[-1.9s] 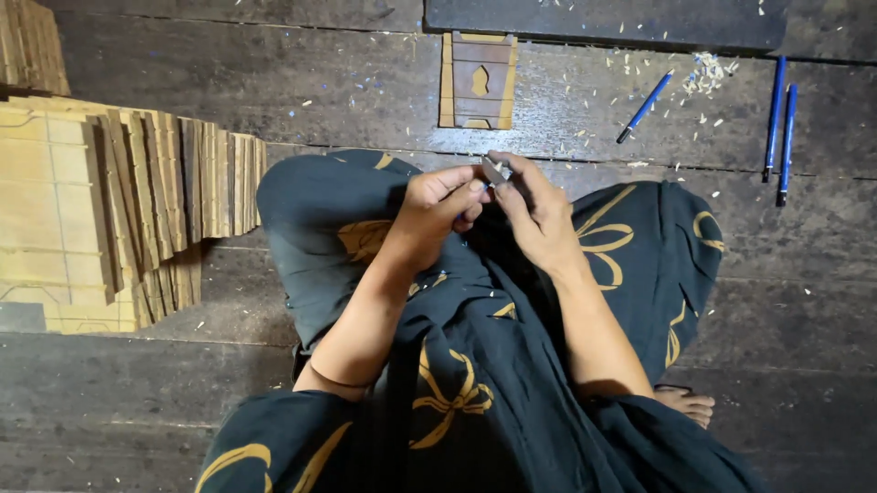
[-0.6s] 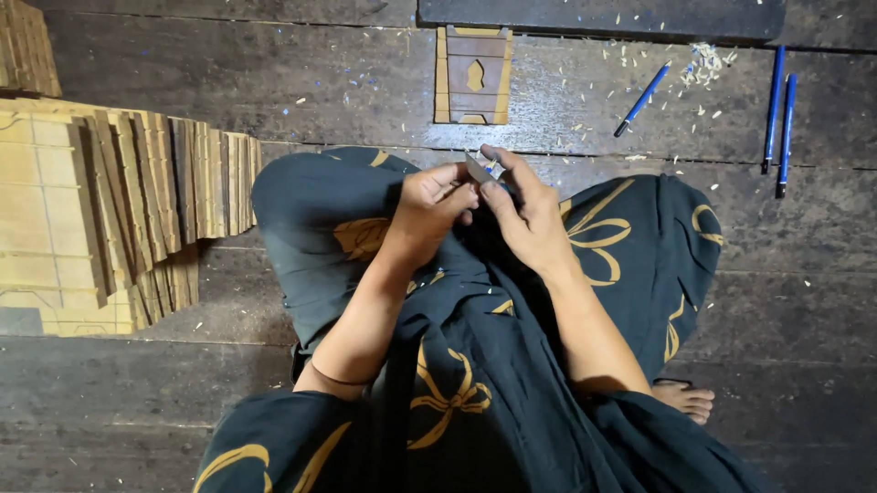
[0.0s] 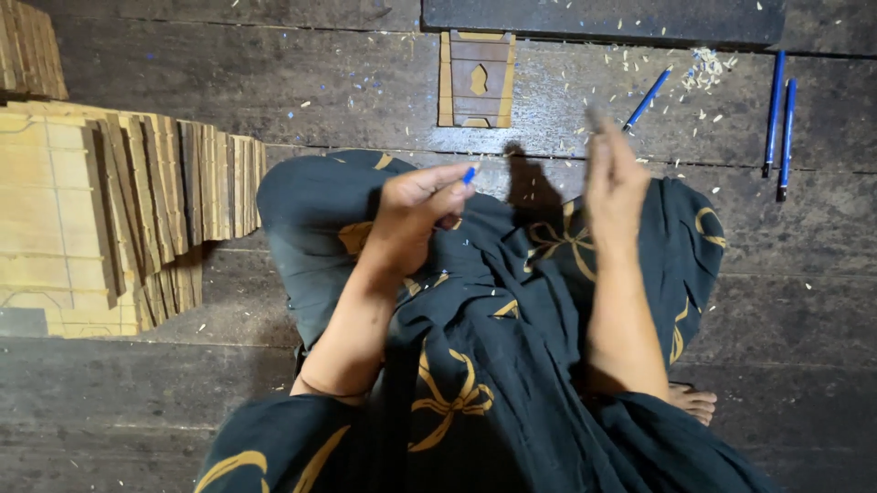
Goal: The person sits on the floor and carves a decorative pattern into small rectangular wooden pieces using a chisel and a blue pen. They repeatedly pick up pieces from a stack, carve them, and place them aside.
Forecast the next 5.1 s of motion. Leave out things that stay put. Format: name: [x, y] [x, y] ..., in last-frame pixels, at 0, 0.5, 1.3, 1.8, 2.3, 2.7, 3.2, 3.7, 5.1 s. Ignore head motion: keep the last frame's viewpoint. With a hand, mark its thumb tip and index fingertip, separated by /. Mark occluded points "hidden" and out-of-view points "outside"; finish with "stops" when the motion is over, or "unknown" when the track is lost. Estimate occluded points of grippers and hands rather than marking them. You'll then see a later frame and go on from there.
short blue pencil: [467, 178] [469, 177] [472, 176] [466, 178] [461, 180] [456, 175] [488, 142] [482, 137] [472, 123]
blue utility knife: [604, 148] [503, 186] [503, 185] [497, 183] [555, 144] [572, 135] stops
left hand: [465, 183]/[475, 166] [483, 184]/[484, 163] [482, 184]/[476, 160] [479, 181]/[482, 165] [464, 178]/[469, 148] [462, 170]/[466, 136] [458, 126]/[462, 99] [458, 106]/[473, 77] [451, 99]/[468, 73]
right hand: [585, 140]/[574, 119] [492, 178]/[486, 138] [500, 178]/[493, 145] [489, 176]/[480, 145] [555, 139]/[547, 121] [551, 136]/[591, 103] [480, 153]/[482, 133] [482, 137]/[481, 132] [477, 131]/[481, 139]

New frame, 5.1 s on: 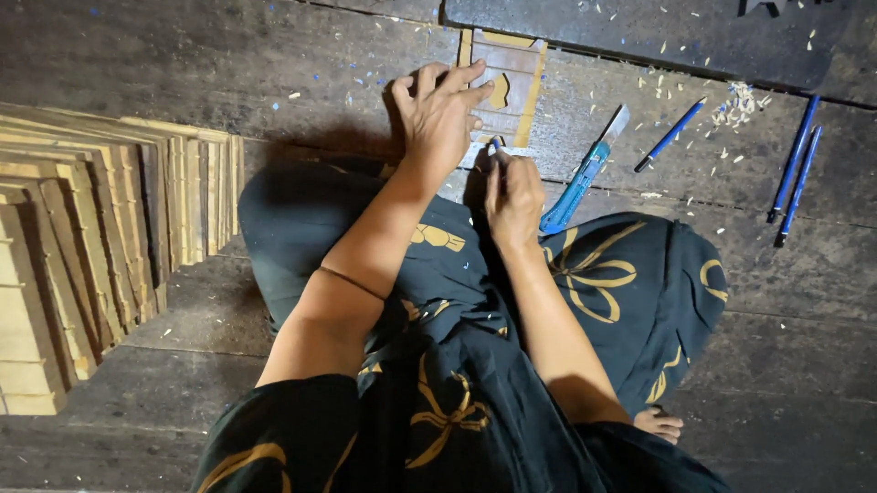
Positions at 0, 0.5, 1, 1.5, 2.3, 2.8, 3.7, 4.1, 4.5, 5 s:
short blue pencil: [493, 152] [522, 143] [514, 96] [517, 97] [507, 104] [521, 107] [507, 89] hidden hidden hidden
left hand: [468, 112]/[492, 86] [465, 114]/[492, 82] [476, 122]/[487, 83] [466, 115]/[488, 79] [464, 112]/[490, 80] [466, 113]/[489, 80] [490, 96]/[499, 82] [491, 101]/[495, 90] [492, 100]/[498, 85] [462, 114]/[490, 79]
right hand: [498, 163]/[501, 172] [520, 145]/[516, 147] [510, 97]/[511, 93] [516, 99]/[513, 90] [514, 104]/[512, 114] [516, 114]/[509, 108] [494, 110]/[497, 96] [482, 103]/[482, 101] [475, 109]/[484, 95] [489, 82]/[491, 84]

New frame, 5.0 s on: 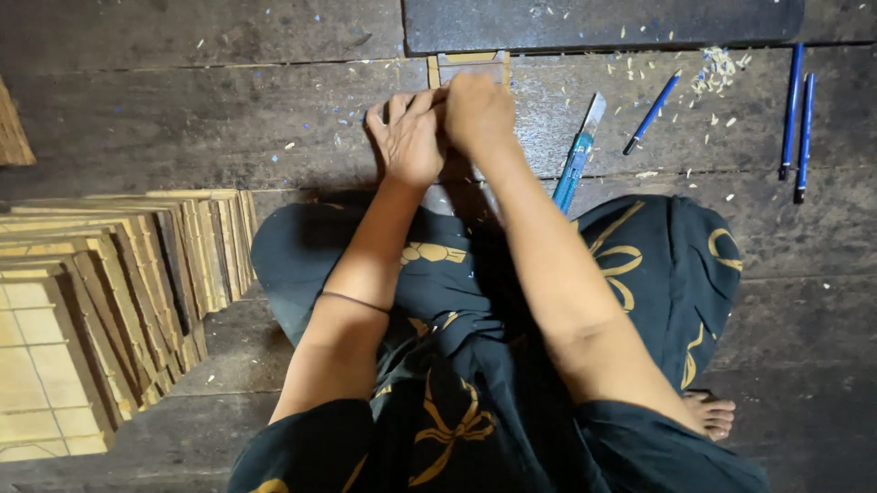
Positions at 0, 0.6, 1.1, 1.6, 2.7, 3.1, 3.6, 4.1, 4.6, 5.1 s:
short blue pencil: hidden hidden [473, 103] [482, 63] hidden hidden [433, 128] [456, 116] [478, 104] [549, 139]
brown stencil template with cutout: [470, 74] [470, 74] [470, 74] [470, 74] [470, 74] [470, 74] [470, 74] [470, 74] [470, 74] [538, 129]
small yellow wooden piece: [470, 60] [470, 60] [470, 60] [470, 60] [470, 60] [470, 60] [470, 60] [470, 60] [470, 60] [466, 107]
left hand: [434, 132]/[454, 95] [449, 133]/[455, 97] [447, 132]/[454, 97] [451, 135]/[451, 102] [437, 126]/[455, 97] [449, 131]/[452, 99] [448, 66]/[458, 43] [430, 54]/outside [422, 61]/outside [467, 120]/[434, 66]
right hand: [457, 98]/[461, 99] [476, 81]/[491, 66] [475, 84]/[479, 94] [492, 59]/[489, 66] [493, 38]/[502, 37] [512, 76]/[513, 77] [438, 154]/[436, 132] [441, 105]/[438, 85] [457, 145]/[465, 120] [506, 161]/[533, 160]

